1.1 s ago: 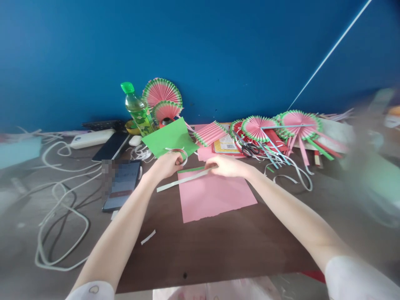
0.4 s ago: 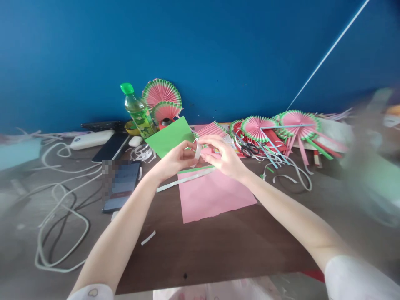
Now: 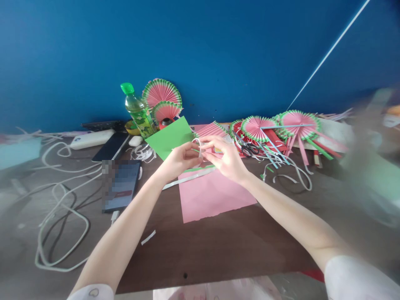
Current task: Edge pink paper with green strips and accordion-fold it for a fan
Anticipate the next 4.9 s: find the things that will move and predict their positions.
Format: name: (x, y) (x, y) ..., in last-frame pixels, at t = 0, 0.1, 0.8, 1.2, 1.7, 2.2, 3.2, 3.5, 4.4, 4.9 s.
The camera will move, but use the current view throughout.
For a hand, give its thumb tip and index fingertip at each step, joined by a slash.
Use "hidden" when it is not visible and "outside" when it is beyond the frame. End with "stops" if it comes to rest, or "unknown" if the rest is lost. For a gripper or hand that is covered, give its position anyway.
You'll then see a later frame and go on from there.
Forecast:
long green paper strip with white tape backing: (184, 179) (184, 179) (184, 179) (184, 179) (184, 179) (184, 179) (186, 164) stops
curled white tape backing strip: (199, 147) (199, 146) (179, 149) stops
left hand: (205, 159)/(202, 153) (205, 159)/(203, 152) (203, 152)/(209, 156) (203, 153)/(206, 161) (202, 151)/(202, 160) (186, 156)/(184, 165) (201, 158)/(203, 164) (202, 157)/(204, 163) (206, 158)/(206, 160) (206, 157)/(208, 160)
right hand: (204, 153)/(201, 152) (204, 153)/(202, 152) (205, 151)/(201, 150) (206, 152)/(205, 155) (206, 151)/(205, 155) (214, 159)/(207, 156) (208, 153)/(208, 152) (206, 156)/(204, 152) (206, 155)/(213, 150) (207, 155)/(214, 150)

